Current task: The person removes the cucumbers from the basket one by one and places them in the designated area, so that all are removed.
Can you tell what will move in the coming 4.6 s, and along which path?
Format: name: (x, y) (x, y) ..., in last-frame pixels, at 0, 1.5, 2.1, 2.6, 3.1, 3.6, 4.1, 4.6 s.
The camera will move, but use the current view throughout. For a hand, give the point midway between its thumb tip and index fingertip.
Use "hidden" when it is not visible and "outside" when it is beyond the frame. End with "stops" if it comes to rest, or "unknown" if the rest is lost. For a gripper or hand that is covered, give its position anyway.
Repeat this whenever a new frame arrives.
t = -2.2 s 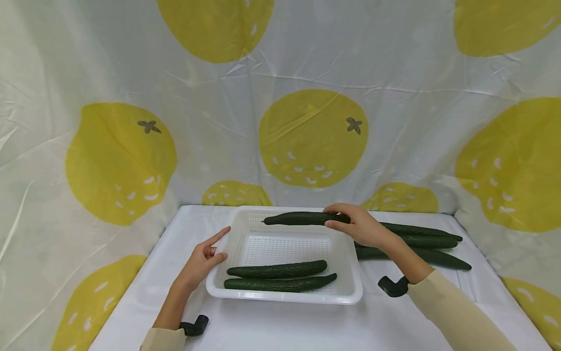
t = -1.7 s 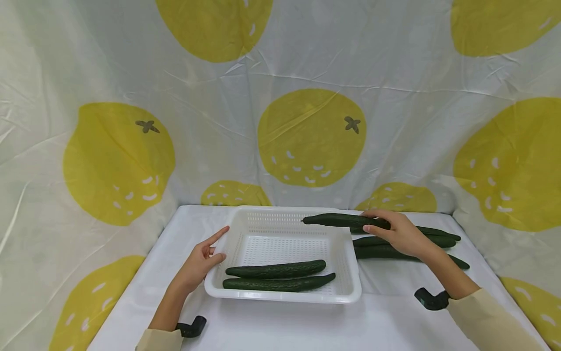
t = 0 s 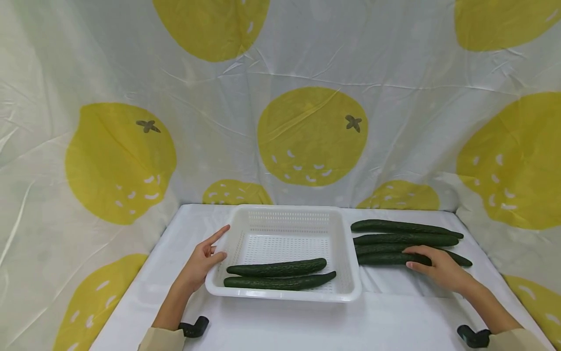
right hand: (399, 259) (367, 238) (329, 237) (299, 244) (282, 252) (282, 261) (286, 272) (286, 263)

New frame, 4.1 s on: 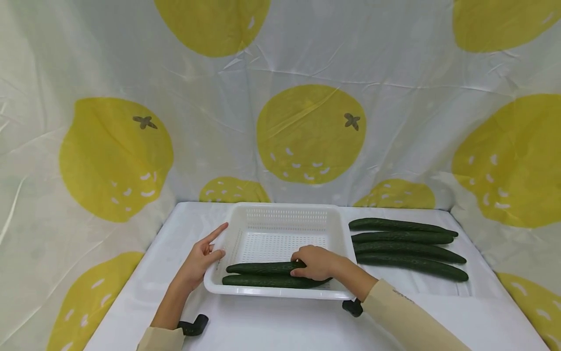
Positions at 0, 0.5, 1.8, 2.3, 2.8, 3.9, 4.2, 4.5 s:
dark green cucumber: (276, 267) (278, 261) (313, 235) (341, 239) (374, 243) (407, 271) stops
right hand: (285, 270) (285, 261) (326, 239) (352, 242) (385, 246) (418, 274) (414, 273) (411, 274)

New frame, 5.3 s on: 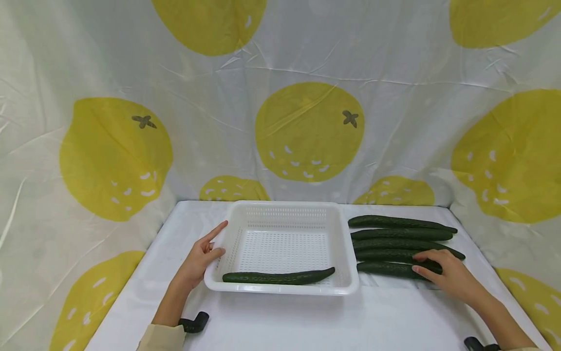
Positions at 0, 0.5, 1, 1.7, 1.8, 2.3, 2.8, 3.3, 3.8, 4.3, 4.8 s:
dark green cucumber with a curved tip: (279, 279) (279, 279) (279, 279) (279, 279) (279, 279) (279, 279) (279, 279) (279, 279) (279, 280) (283, 269) (288, 254)
right hand: (408, 265) (387, 249) (352, 242) (304, 252) (297, 253) (275, 257) (270, 272) (272, 282) (272, 283) (273, 271) (279, 256)

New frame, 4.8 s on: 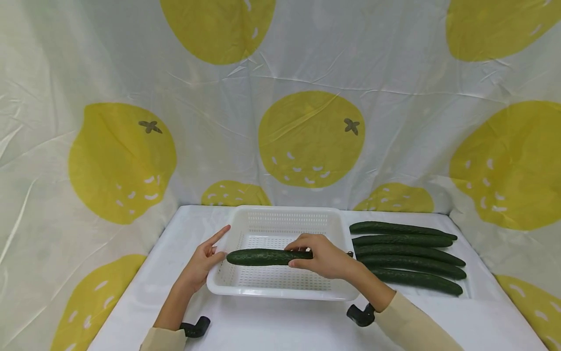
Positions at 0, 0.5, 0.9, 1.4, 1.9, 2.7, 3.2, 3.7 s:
dark green cucumber with a curved tip: (289, 257) (317, 252) (345, 246) (379, 254) (415, 257) (427, 282) (425, 289) (422, 288)
right hand: (281, 260) (309, 255) (336, 249) (368, 254) (402, 260) (416, 283) (411, 290) (408, 289)

